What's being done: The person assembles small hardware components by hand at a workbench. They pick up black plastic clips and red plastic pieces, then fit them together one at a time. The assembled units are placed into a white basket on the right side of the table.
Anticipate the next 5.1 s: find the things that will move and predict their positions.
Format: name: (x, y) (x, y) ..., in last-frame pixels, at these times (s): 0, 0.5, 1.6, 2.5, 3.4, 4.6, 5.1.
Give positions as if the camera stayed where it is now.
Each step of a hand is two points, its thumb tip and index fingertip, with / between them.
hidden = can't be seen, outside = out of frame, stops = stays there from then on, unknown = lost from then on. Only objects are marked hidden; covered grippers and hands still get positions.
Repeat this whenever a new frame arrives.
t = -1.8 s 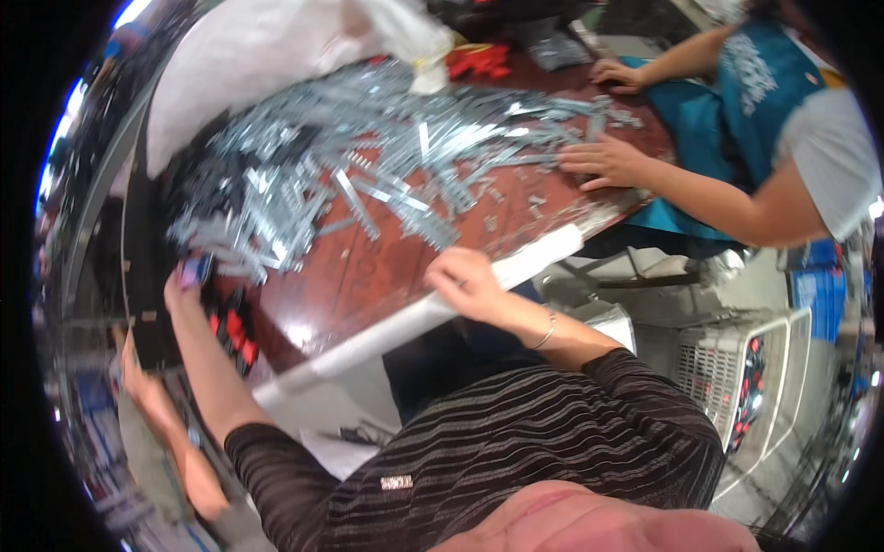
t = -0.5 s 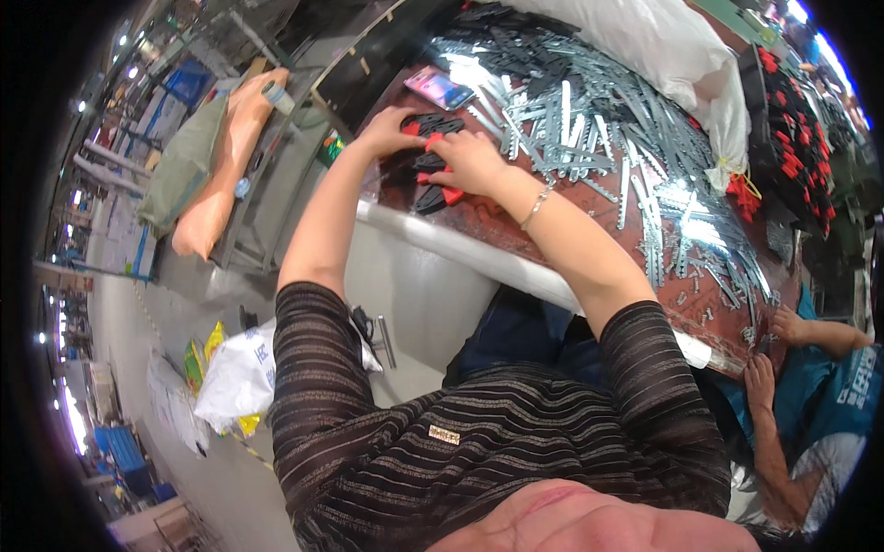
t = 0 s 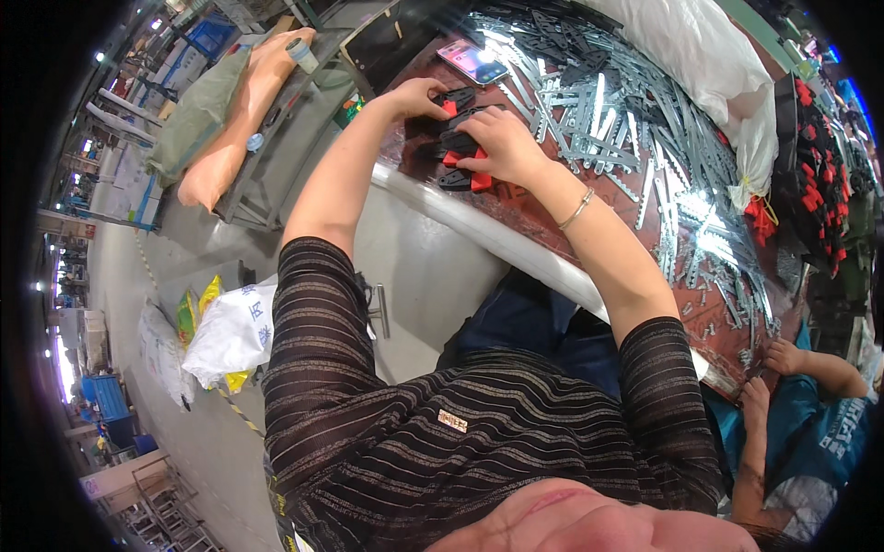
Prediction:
bunch of black and red assembled clips: (463, 138) (485, 128) (395, 155) (452, 202) (662, 232) (695, 248) (696, 257)
left hand: (447, 116)/(445, 95) (469, 100)/(469, 100) (363, 122)/(375, 130) (391, 160)/(406, 159) (572, 224)/(581, 184) (619, 223)/(626, 201) (614, 195)/(623, 191)
right hand: (465, 161)/(461, 131) (447, 161)/(453, 146) (441, 159)/(452, 133) (481, 179)/(490, 148) (612, 233)/(633, 196) (619, 242)/(648, 202) (623, 241)/(650, 204)

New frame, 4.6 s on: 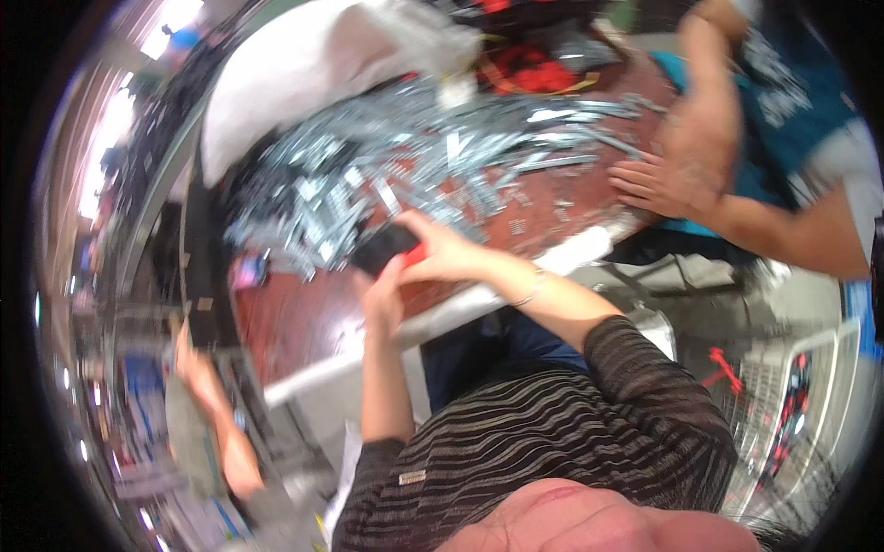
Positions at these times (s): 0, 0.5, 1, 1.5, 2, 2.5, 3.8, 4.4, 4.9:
bunch of black and red assembled clips: (388, 250) (395, 248) (414, 255) (408, 275) (424, 293) (436, 305) (404, 282) (391, 276) (394, 286)
left hand: (399, 260)/(389, 238) (369, 254)/(381, 235) (386, 264)/(398, 235) (368, 275)/(409, 251) (380, 284)/(431, 263) (389, 284)/(441, 271) (414, 299)/(392, 253) (409, 299)/(357, 252) (405, 309)/(371, 262)
right hand: (401, 280)/(393, 223) (403, 275)/(394, 222) (408, 259)/(405, 222) (394, 276)/(395, 231) (383, 256)/(381, 187) (381, 267)/(406, 257) (412, 296)/(387, 243) (408, 303)/(384, 241) (417, 302)/(382, 252)

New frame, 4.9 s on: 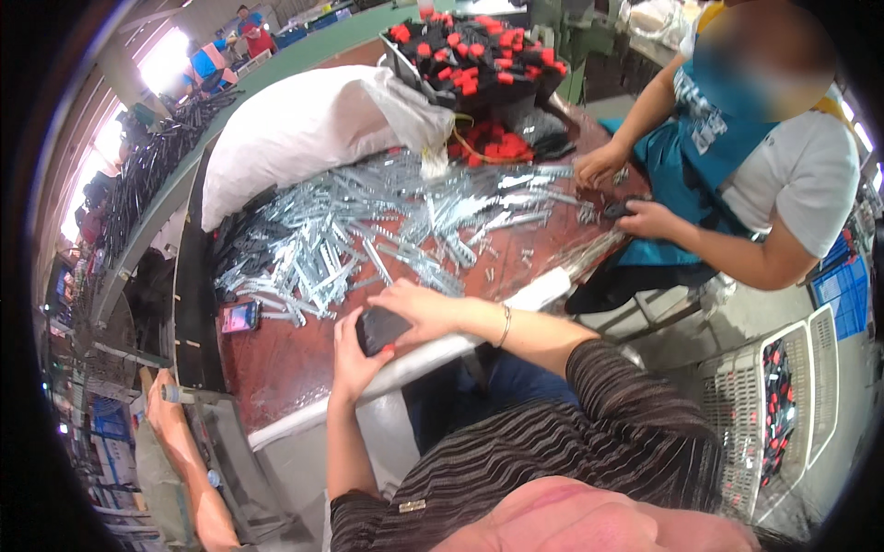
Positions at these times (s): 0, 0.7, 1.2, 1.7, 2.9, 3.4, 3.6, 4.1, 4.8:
bunch of black and red assembled clips: (381, 330) (440, 241) (447, 232) (428, 149) (415, 8) (376, 228) (380, 231) (403, 243) (386, 53)
left hand: (390, 353)/(360, 308) (450, 275)/(422, 241) (455, 265)/(434, 230) (399, 240)/(395, 221) (403, 253)/(411, 242) (374, 247)/(361, 236) (390, 248)/(382, 236) (402, 265)/(416, 248) (371, 246)/(402, 228)
right hand: (402, 344)/(371, 298) (437, 258)/(465, 204) (442, 254)/(457, 211) (427, 149)/(436, 132) outside (369, 235)/(383, 212) (375, 242)/(392, 211) (415, 232)/(386, 248) (403, 56)/(378, 39)

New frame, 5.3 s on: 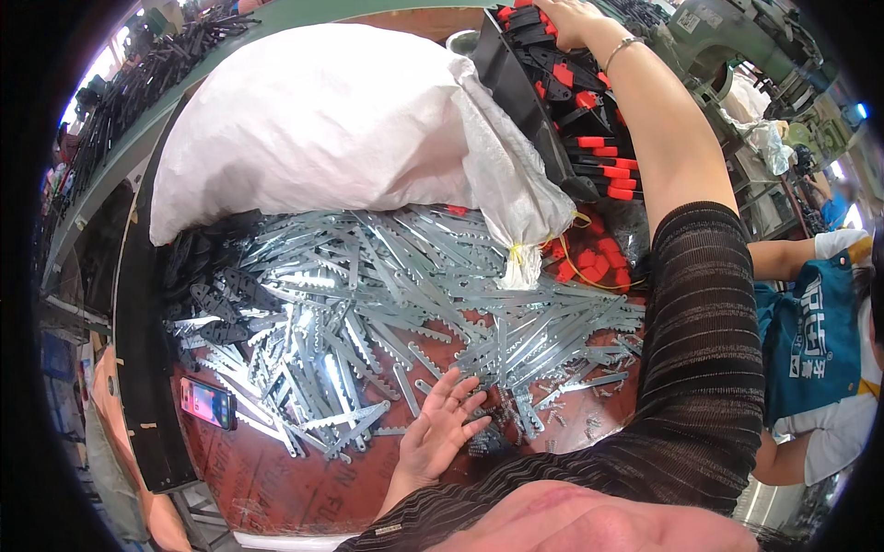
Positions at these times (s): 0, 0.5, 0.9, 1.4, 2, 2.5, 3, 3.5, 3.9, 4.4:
left hand: (425, 414)/(456, 371) (423, 409)/(455, 369) (424, 407)/(452, 369) (441, 410)/(463, 361) outside unknown
right hand: (568, 35)/(558, 21) (569, 44)/(540, 14) (564, 38)/(538, 7) (591, 115)/(593, 47) (562, 432)/(568, 421) (539, 425)/(548, 412) (549, 427)/(552, 417) (555, 425)/(556, 419) stops

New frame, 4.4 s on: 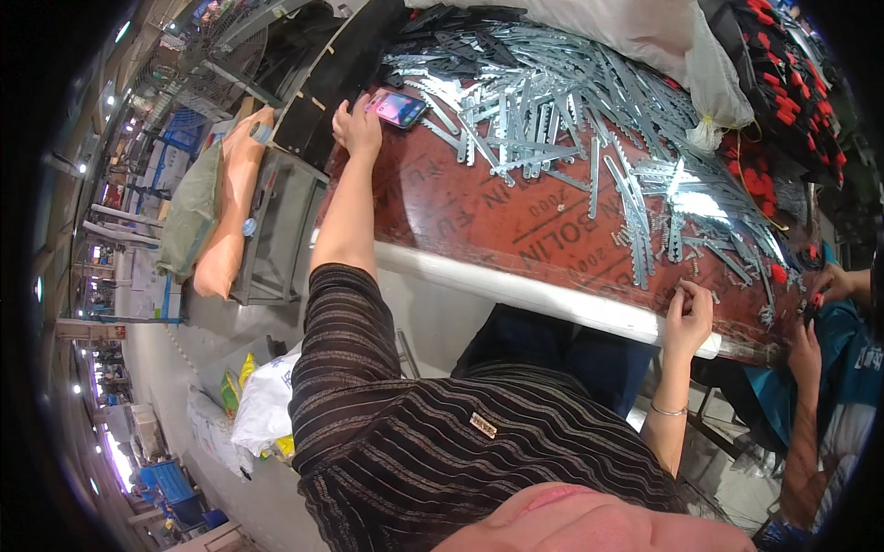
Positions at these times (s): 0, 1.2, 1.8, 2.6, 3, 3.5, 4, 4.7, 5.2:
handful of black plastic plates: hidden hidden hidden (453, 36) (453, 36) (453, 36) (506, 60) (641, 149) (641, 149)
handful of black plastic plates: hidden hidden hidden hidden hidden hidden (433, 27) (433, 27) (444, 53)
left hand: (371, 110)/(367, 95) (640, 220)/(654, 188) (639, 224)/(654, 204) (637, 217)/(644, 193) (530, 122)/(511, 91) (421, 20)/(409, 21) (510, 62)/(496, 44) (416, 51)/(398, 46) (438, 38)/(429, 33)
right hand: (682, 291)/(684, 285) (691, 286)/(701, 276) (695, 170)/(713, 156) (631, 144)/(639, 108) (596, 116)/(605, 81) (495, 43)/(501, 10) (511, 72)/(526, 40) (663, 169)/(679, 141) (473, 48)/(481, 18)

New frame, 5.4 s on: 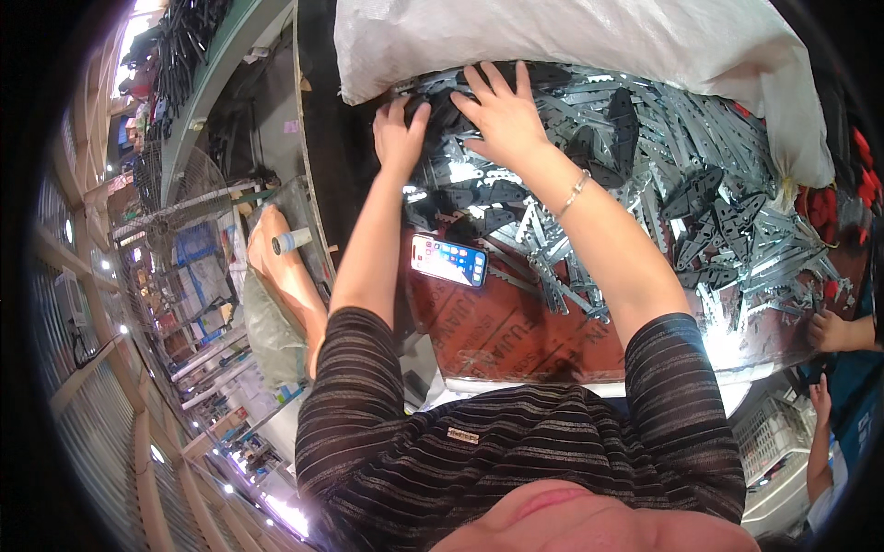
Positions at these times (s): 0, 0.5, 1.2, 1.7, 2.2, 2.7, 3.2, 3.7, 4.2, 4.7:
handful of black plastic plates: (442, 108) (593, 162) (674, 217) stops
black plastic plate: hidden hidden (497, 70) (542, 72) hidden hidden hidden hidden hidden hidden
small bunch of black plastic plates: hidden hidden hidden hidden hidden (359, 115) (371, 183) (420, 202) (497, 238) (497, 238)
black plastic plate: hidden hidden hidden hidden hidden hidden hidden (388, 154) (388, 154) (405, 140)
left hand: (430, 108)/(410, 95) (580, 166)/(569, 131) (507, 103)/(479, 68) (525, 105)/(527, 75) (395, 147)/(374, 128) (398, 91)/(385, 92) (407, 183)/(396, 176) (499, 202)/(475, 193) (471, 184)/(461, 151) (394, 157)/(387, 135)
right hand: (473, 135)/(461, 93) (603, 186)/(617, 161) (695, 283)/(714, 256) (619, 274)/(631, 246) (568, 248)/(557, 210) (557, 234)/(538, 198) (454, 217)/(421, 181) (555, 215)/(545, 196) (605, 211)/(608, 168) (519, 197)/(519, 175)

